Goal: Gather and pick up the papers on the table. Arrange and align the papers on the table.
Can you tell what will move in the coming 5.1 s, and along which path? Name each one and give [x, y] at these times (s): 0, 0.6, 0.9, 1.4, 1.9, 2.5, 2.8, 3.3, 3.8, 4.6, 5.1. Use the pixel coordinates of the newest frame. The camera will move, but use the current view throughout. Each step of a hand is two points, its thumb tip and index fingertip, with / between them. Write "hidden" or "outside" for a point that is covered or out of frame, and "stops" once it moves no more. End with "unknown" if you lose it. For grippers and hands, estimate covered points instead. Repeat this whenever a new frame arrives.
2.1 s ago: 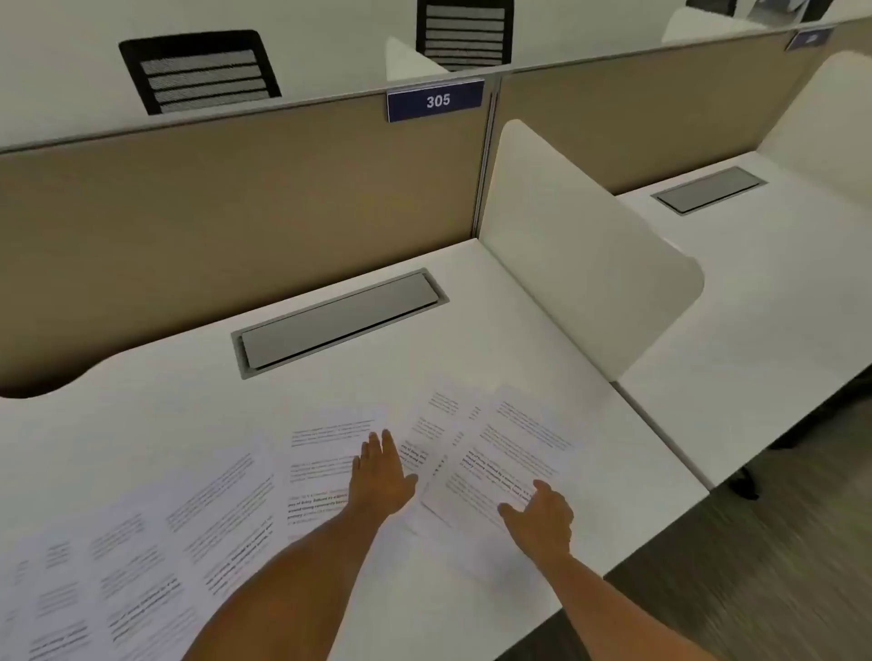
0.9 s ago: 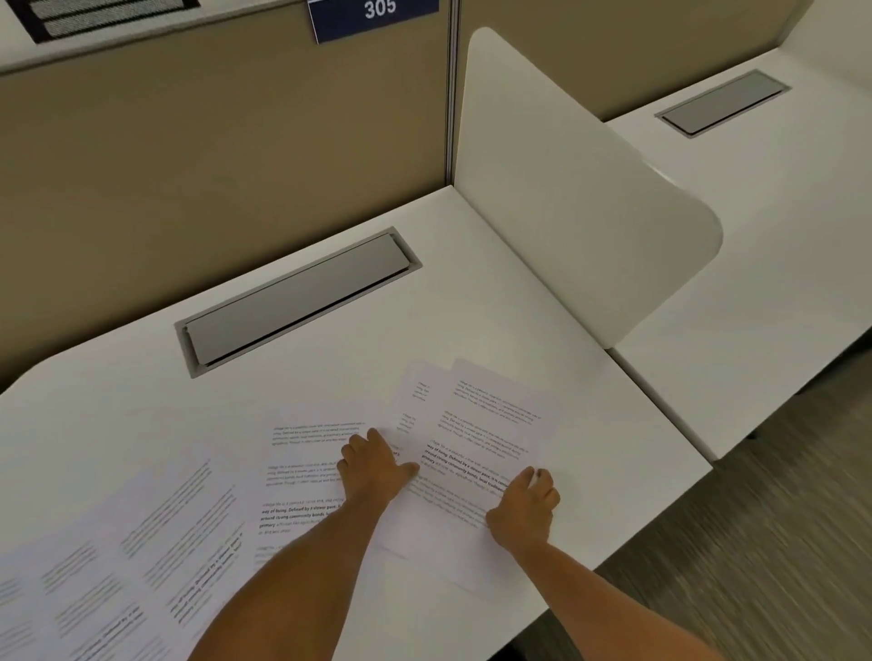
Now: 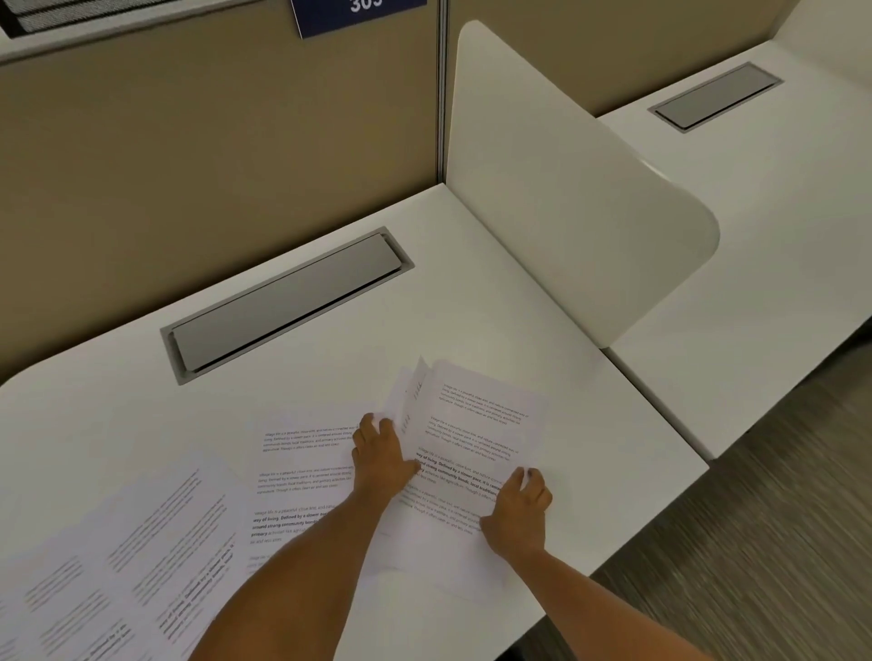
stack of printed white papers: [455, 474] [454, 471] [456, 475] [460, 443] [366, 461] [314, 538] [318, 530] [327, 512] [323, 500] [257, 537] [176, 578]
left hand: [422, 462]/[385, 419] [418, 448]/[391, 403] [426, 444]/[408, 426] [412, 427]/[405, 400] [308, 456]/[298, 431] [262, 522]/[260, 496] [274, 511]/[271, 486] [281, 498]/[264, 471] [276, 497]/[266, 472] [224, 542]/[180, 517] [139, 607]/[118, 594]
right hand: [481, 513]/[525, 469] [479, 510]/[522, 463] [478, 510]/[519, 461] [492, 457]/[494, 441] [414, 470]/[414, 451] [361, 541]/[353, 524] [353, 536]/[342, 528] [363, 519]/[382, 502] [343, 515]/[371, 486] [294, 521]/[301, 497] [214, 534]/[216, 524]

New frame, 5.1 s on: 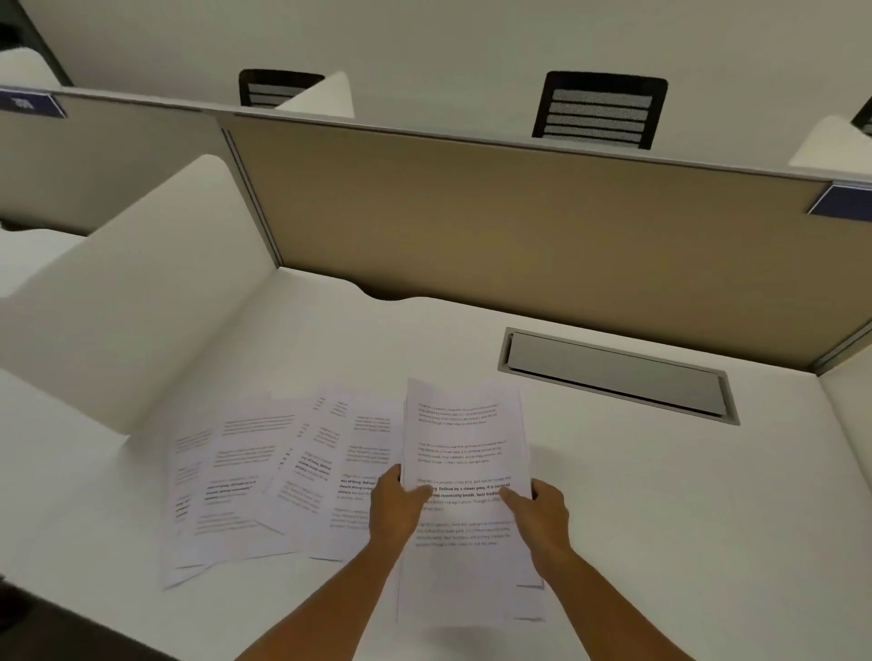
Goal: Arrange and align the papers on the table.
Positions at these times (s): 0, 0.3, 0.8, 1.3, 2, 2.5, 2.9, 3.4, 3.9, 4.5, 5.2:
stack of printed white papers: [466, 493] [450, 503] [447, 506] [444, 501] [437, 510] [411, 517] [384, 502] [372, 488] [372, 483] [370, 476] [358, 475]
left hand: [432, 487]/[424, 468] [417, 496]/[407, 481] [412, 498]/[392, 482] [413, 495]/[400, 483] [402, 510]/[396, 488] [373, 502]/[365, 478] [346, 488]/[340, 466] [339, 470]/[340, 457] [348, 463]/[336, 449] [349, 464]/[337, 448] [335, 449]/[330, 432]
right hand: [503, 490]/[503, 484] [479, 495]/[480, 496] [478, 493]/[488, 497] [470, 496]/[488, 490] [464, 516]/[465, 512] [449, 523]/[447, 504] [420, 506]/[418, 489] [411, 500]/[411, 502] [398, 489]/[420, 483] [399, 482]/[426, 472] [387, 478]/[413, 465]

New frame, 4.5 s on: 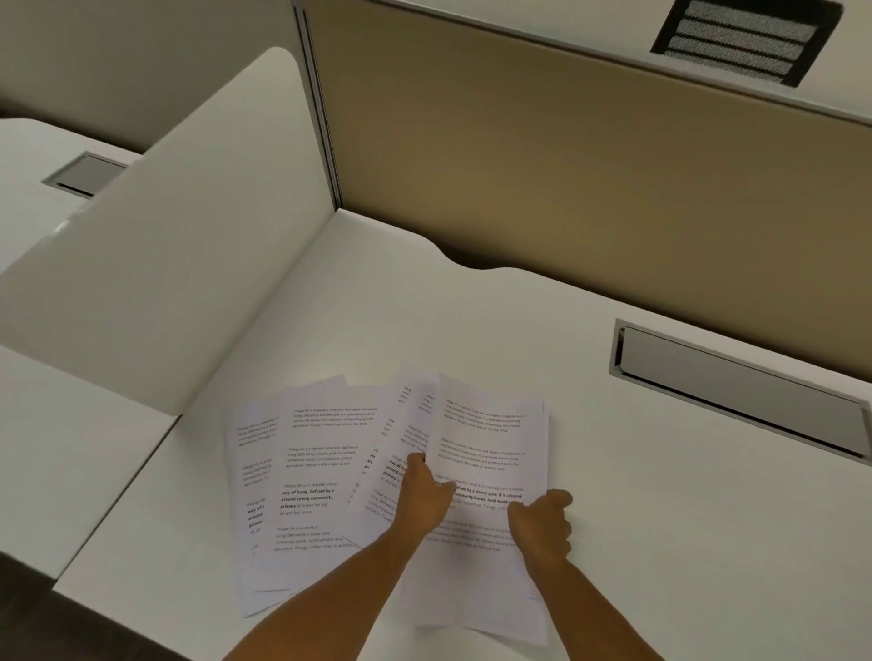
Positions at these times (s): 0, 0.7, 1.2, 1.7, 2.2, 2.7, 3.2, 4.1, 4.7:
stack of printed white papers: [477, 502] [472, 508] [430, 489] [448, 498] [436, 504] [422, 487] [427, 488] stops
left hand: [453, 485]/[434, 461] [447, 475]/[435, 449] [395, 457]/[391, 442] [411, 473]/[436, 469] [407, 460]/[401, 438] [405, 437]/[387, 414] [411, 456]/[391, 426] [412, 459]/[373, 431] [411, 456]/[395, 442]
right hand: [513, 513]/[542, 503] [510, 516]/[534, 498] [462, 492]/[471, 461] [480, 522]/[467, 463] [482, 504]/[488, 479] [465, 499]/[471, 489] [450, 491]/[481, 485] [453, 499]/[461, 503] [455, 508]/[452, 492]

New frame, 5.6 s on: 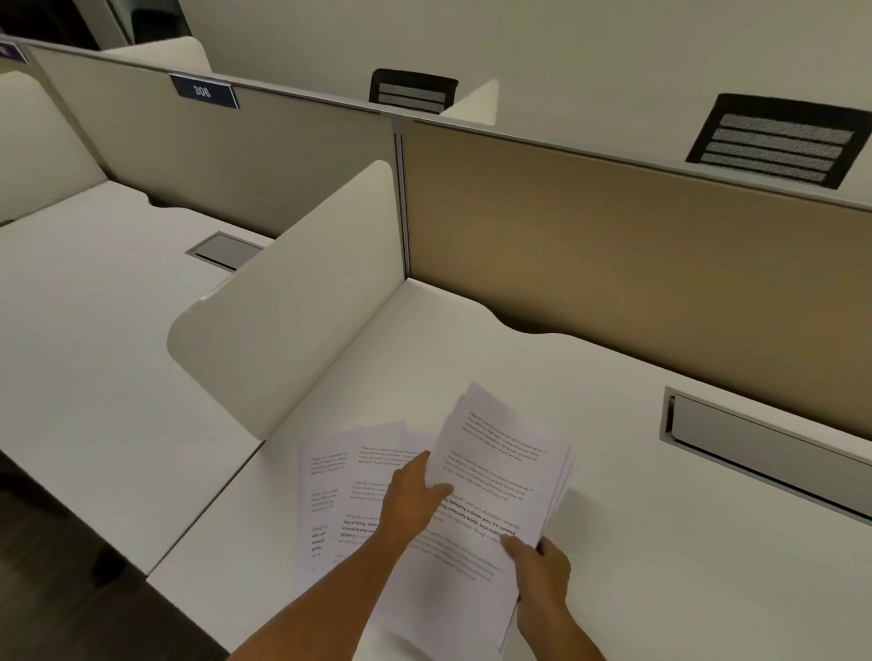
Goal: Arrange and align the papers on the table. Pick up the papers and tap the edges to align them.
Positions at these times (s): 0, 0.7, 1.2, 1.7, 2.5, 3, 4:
stack of printed white papers: [470, 521] [459, 516] [456, 520] [450, 517] [392, 522] stops
left hand: [453, 487]/[445, 466] [431, 482]/[431, 468] [426, 487]/[426, 471] [417, 491]/[411, 466] [346, 509]/[346, 500] [353, 512]/[336, 503] [357, 513]/[347, 496]
right hand: [499, 544]/[506, 532] [475, 529]/[485, 523] [477, 522]/[513, 527] [484, 519]/[513, 503] [435, 506]/[442, 496] [423, 504]/[432, 486] [416, 516]/[428, 496]

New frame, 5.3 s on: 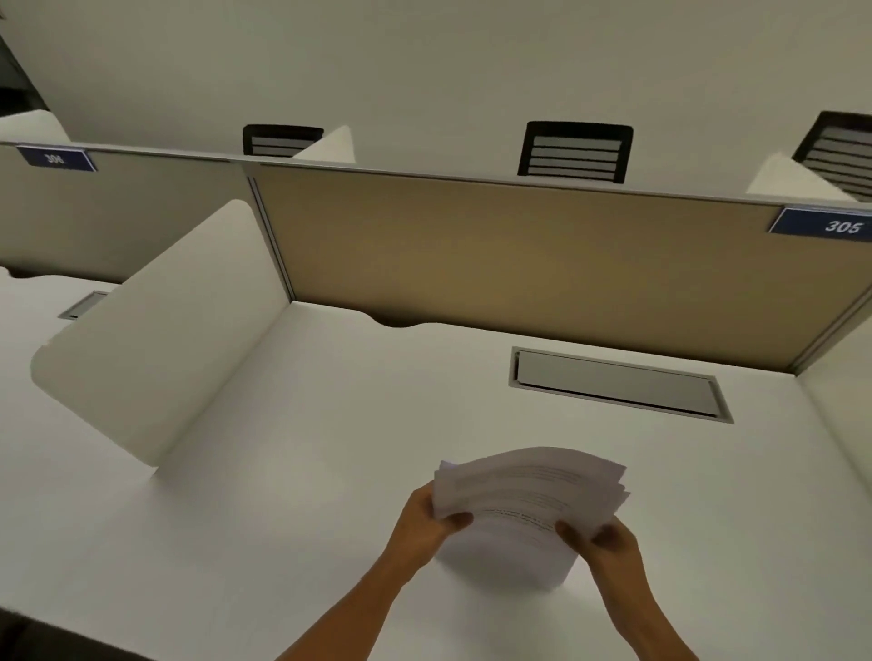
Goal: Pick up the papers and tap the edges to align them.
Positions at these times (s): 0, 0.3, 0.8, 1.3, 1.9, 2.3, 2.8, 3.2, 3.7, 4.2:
stack of printed white papers: [518, 515] [516, 510] [518, 510] [527, 508] [516, 522] [519, 520] [507, 507] [527, 511] [511, 493] [505, 513]
left hand: [473, 515]/[473, 484] [473, 508]/[467, 481] [477, 497]/[468, 491] [479, 501]/[482, 506] [473, 527]/[478, 527] [473, 526]/[475, 507] [449, 487]/[449, 470] [497, 457]/[503, 443] [449, 473]/[442, 472] [442, 502]/[443, 491]
right hand: [558, 532]/[564, 516] [560, 524]/[565, 509] [565, 515]/[565, 511] [565, 508]/[563, 495] [548, 531]/[544, 522] [556, 532]/[551, 517] [559, 519]/[554, 528] [568, 495]/[555, 495] [597, 488]/[590, 473] [575, 530]/[572, 520]

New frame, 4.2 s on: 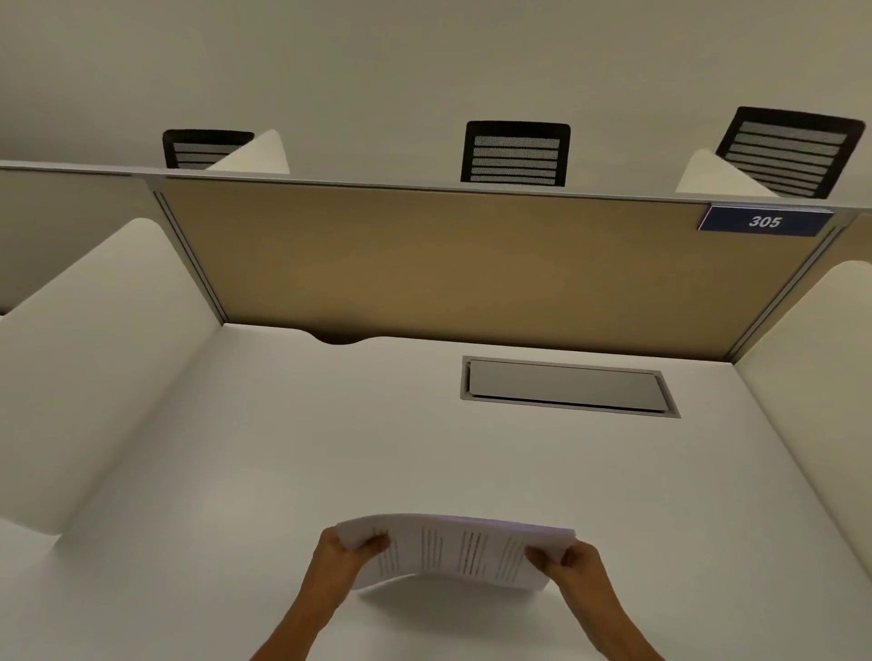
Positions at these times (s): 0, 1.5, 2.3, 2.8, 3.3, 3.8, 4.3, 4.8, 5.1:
stack of printed white papers: [454, 551] [463, 546] [468, 547] [468, 555] [470, 554] [470, 551] [464, 519] [468, 499] [478, 540]
left hand: [385, 547]/[385, 534] [386, 549]/[391, 532] [389, 550]/[398, 540] [390, 548]/[396, 527] [389, 547]/[400, 543] [389, 540]/[399, 536] [402, 482]/[404, 471] [390, 487]/[337, 444] [430, 508]/[427, 473]
right hand: [528, 559]/[524, 549] [534, 557]/[531, 542] [540, 556]/[539, 541] [545, 560]/[542, 541] [547, 554]/[542, 543] [549, 552]/[542, 545] [554, 534]/[557, 513] [560, 509]/[554, 500] [541, 498]/[529, 501]

